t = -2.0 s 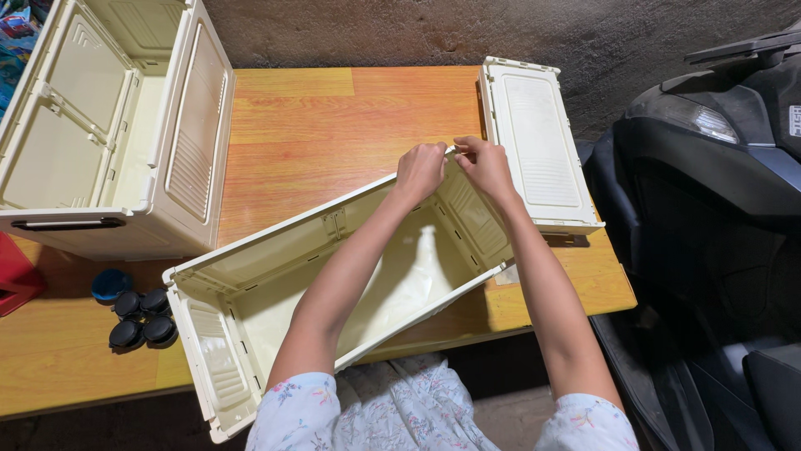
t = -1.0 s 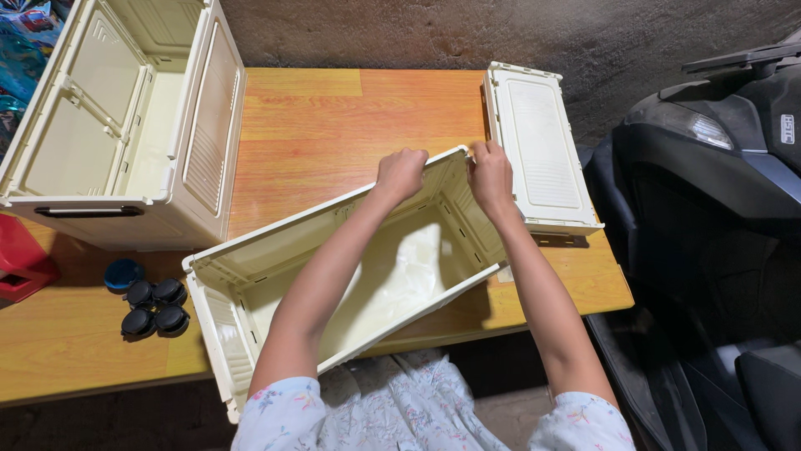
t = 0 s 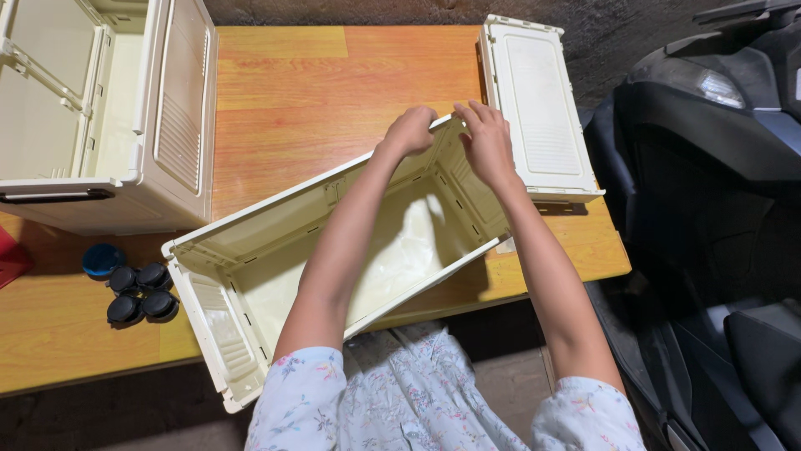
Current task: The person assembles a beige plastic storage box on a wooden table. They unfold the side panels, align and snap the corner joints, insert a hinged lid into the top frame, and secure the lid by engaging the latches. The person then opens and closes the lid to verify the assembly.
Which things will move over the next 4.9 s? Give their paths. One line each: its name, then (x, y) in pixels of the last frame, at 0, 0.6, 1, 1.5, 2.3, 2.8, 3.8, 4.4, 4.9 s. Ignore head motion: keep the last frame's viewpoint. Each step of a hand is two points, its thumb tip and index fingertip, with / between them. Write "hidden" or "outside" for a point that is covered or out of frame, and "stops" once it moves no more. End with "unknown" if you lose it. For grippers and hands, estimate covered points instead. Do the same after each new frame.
left hand: (427, 136)/(433, 131) (429, 135)/(431, 131) (427, 136)/(430, 131) (433, 141)/(426, 128) (440, 123)/(448, 115) (445, 131)/(442, 122) (434, 137)/(441, 130) (433, 137)/(440, 128) (385, 154)/(389, 145)
right hand: (468, 137)/(458, 109) (451, 134)/(449, 115) (447, 132)/(452, 117) (462, 138)/(463, 103) (464, 126)/(458, 106) (470, 167)/(464, 141) (465, 206)/(451, 169) (458, 187)/(449, 162) (428, 283)/(424, 264)

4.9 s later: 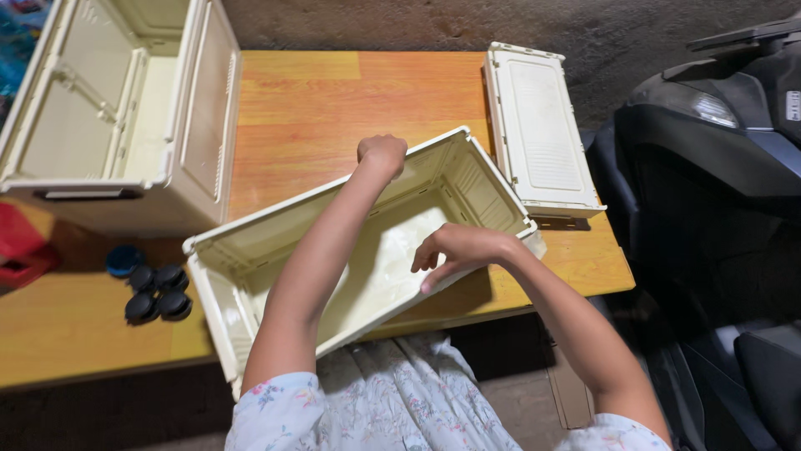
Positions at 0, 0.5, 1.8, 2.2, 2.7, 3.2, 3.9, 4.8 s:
beige plastic storage box with double doors: (360, 253) (370, 234) (400, 211) (409, 207) (394, 194) (391, 189) (387, 190) (365, 195)
left hand: (386, 171)/(390, 163) (362, 151)/(367, 145) (334, 158)/(324, 121) (340, 176)/(339, 166) (335, 192)/(330, 184) (299, 101)/(288, 82) (271, 127)/(257, 111) (352, 203)/(334, 220)
right hand: (423, 289)/(420, 273) (444, 270)/(445, 266) (448, 197)/(470, 191) (475, 163)/(469, 158) (444, 133)/(443, 129) (504, 181)/(521, 166) (509, 148)/(508, 149) (409, 237)/(415, 214)

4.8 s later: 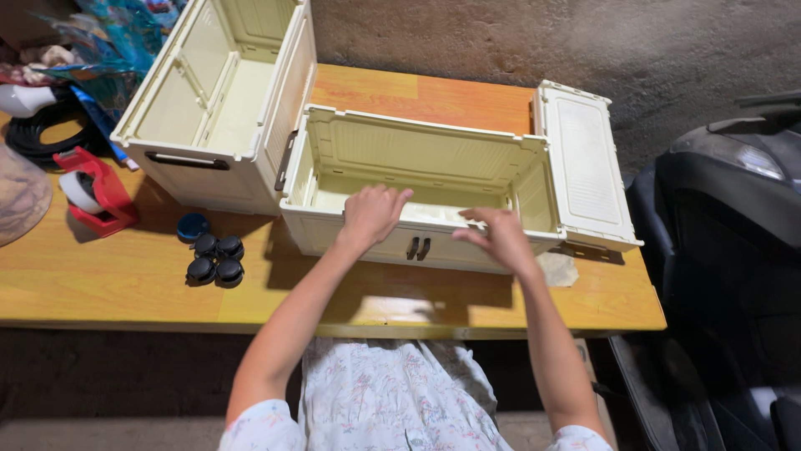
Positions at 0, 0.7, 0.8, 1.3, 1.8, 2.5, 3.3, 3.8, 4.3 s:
beige plastic storage box with double doors: (422, 190) (420, 203) (420, 204) (422, 202) (421, 205) (425, 204) (421, 201) (416, 204) (400, 209)
left hand: (410, 195)/(389, 210) (415, 248)/(419, 224) (422, 249)/(430, 219) (419, 250)/(434, 226) (430, 256)/(436, 230) (519, 320)/(530, 298) (428, 251)/(416, 227) (381, 271)/(371, 244) (317, 299)/(312, 258)
right hand: (457, 235)/(464, 216) (464, 252)/(474, 237) (452, 260)/(459, 255) (431, 260)/(436, 261) (450, 296)/(478, 291) (554, 315)/(550, 296) (424, 267)/(428, 253) (388, 341)/(391, 320) (344, 357)/(333, 350)

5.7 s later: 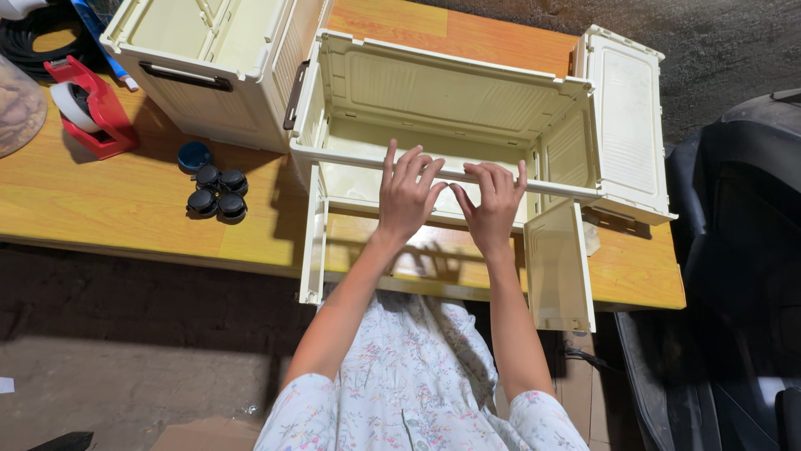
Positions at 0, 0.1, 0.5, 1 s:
left hand: (441, 184)/(441, 158) (441, 181)/(441, 161) (433, 180)/(439, 161) (433, 185)/(438, 180)
right hand: (454, 186)/(468, 169) (456, 180)/(468, 167) (464, 184)/(474, 171) (454, 192)/(456, 180)

